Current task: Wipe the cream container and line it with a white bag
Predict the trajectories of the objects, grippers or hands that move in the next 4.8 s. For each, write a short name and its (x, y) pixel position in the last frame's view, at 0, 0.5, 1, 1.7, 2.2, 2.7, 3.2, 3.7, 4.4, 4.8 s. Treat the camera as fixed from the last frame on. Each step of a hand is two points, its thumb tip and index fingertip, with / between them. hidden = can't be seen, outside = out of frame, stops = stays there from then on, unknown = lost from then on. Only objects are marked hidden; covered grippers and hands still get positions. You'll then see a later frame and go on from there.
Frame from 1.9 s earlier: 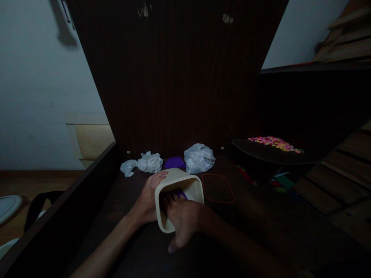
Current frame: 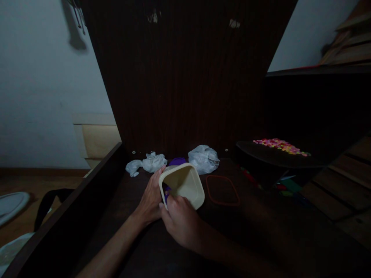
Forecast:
cream square container: (181, 188) (179, 190) (180, 195) (181, 194) (179, 195) (179, 195) (183, 196) (180, 196) (181, 197) (177, 194)
purple wiping cloth: (167, 194) (171, 212) (173, 197) (179, 217) (174, 193) (175, 205) (179, 202) (177, 195) (178, 207) (171, 194)
left hand: (171, 196)/(164, 173) (172, 200)/(166, 173) (174, 202)/(168, 176) (175, 204)/(168, 174) (175, 203)/(168, 175) (173, 205)/(169, 175) (175, 205)/(172, 177) (174, 206)/(169, 175) (175, 207)/(170, 175) (174, 203)/(169, 174)
right hand: (162, 206)/(162, 204) (163, 251)/(167, 224) (159, 254)/(164, 216) (182, 248)/(174, 222) (171, 256)/(170, 217) (183, 271)/(169, 214) (188, 266)/(175, 209) (177, 253)/(167, 203) (179, 247)/(168, 209) (168, 253)/(171, 220)

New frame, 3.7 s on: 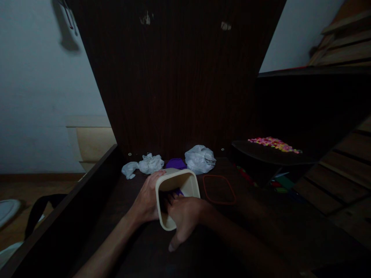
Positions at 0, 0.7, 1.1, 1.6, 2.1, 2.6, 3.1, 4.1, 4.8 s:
purple wiping cloth: (174, 195) (175, 208) (169, 195) (175, 217) (174, 203) (173, 198) (174, 212) (178, 219) (173, 196)
right hand: (175, 255)/(164, 204) (177, 248)/(166, 211) (166, 255)/(169, 221) (173, 226)/(167, 221) (181, 263)/(173, 217) (174, 260)/(170, 216) (177, 250)/(169, 222) outside/(171, 227) (164, 263)/(169, 221)

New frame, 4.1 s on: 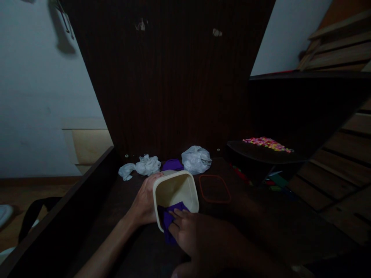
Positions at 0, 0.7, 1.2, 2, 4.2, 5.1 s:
cream square container: (175, 199) (174, 198) (174, 197) (175, 190) hidden (169, 194)
purple wiping cloth: (173, 219) (168, 196) (168, 215) (157, 190) (160, 215) (164, 204)
left hand: (169, 210)/(161, 178) (168, 207)/(162, 178) (168, 206)/(161, 178) (165, 200)/(156, 176) unknown
right hand: outside/(166, 227) (159, 262)/(164, 222) (159, 277)/(165, 236) (157, 212)/(152, 202) (155, 228)/(151, 222) (158, 238)/(156, 215)

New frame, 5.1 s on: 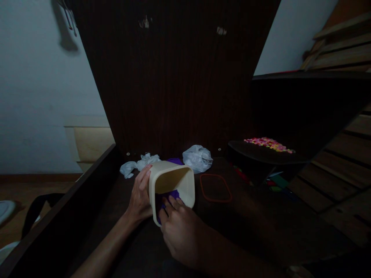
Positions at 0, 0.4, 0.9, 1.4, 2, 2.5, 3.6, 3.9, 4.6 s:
cream square container: (171, 192) (175, 190) (174, 181) (175, 191) (180, 205) (179, 202) (176, 197) (180, 197) (178, 199)
purple wiping cloth: (166, 202) (165, 203) (165, 205) (164, 207) hidden hidden (175, 214) (174, 213) (165, 220)
left hand: (159, 191)/(150, 174) (160, 194)/(152, 184) (169, 199)/(151, 179) (162, 197)/(154, 173) (169, 207)/(162, 184) (167, 204)/(162, 180) (167, 201)/(159, 175) (171, 201)/(160, 174) (167, 201)/(159, 177)
right hand: (160, 234)/(158, 213) (147, 222)/(146, 207) (165, 219)/(156, 208) (177, 230)/(160, 218) (161, 265)/(166, 248) (169, 266)/(173, 237) (179, 226)/(178, 229) (174, 232)/(182, 231) (157, 257)/(167, 232)

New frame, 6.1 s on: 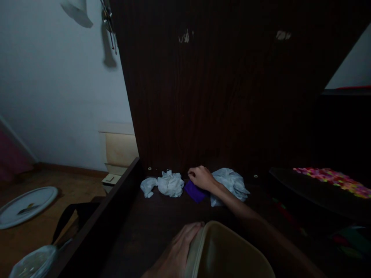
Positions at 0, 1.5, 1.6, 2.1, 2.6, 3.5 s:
cream square container: (227, 255) (204, 231) (207, 237) stops
purple wiping cloth: (196, 192) (232, 215) (232, 215) (232, 215) hidden hidden
white plastic bag: (167, 184) (196, 175) (197, 175) (190, 168) (184, 167) (202, 157)
left hand: outside/(200, 226) (197, 265)/(183, 210) (185, 241)/(180, 211) (158, 161)/(160, 152) (180, 128)/(173, 130) (154, 127)/(151, 137)
right hand: (189, 176)/(187, 177) (215, 151)/(217, 154) (216, 154)/(219, 157) (229, 151)/(232, 155) (207, 169)/(209, 158) (271, 120)/(274, 134)

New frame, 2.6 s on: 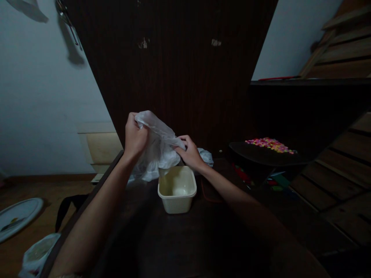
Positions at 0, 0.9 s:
white plastic bag: (155, 147) (166, 138)
left hand: (149, 119)/(143, 121) (128, 120)/(128, 129)
right hand: (175, 148)/(177, 140) (208, 107)/(211, 117)

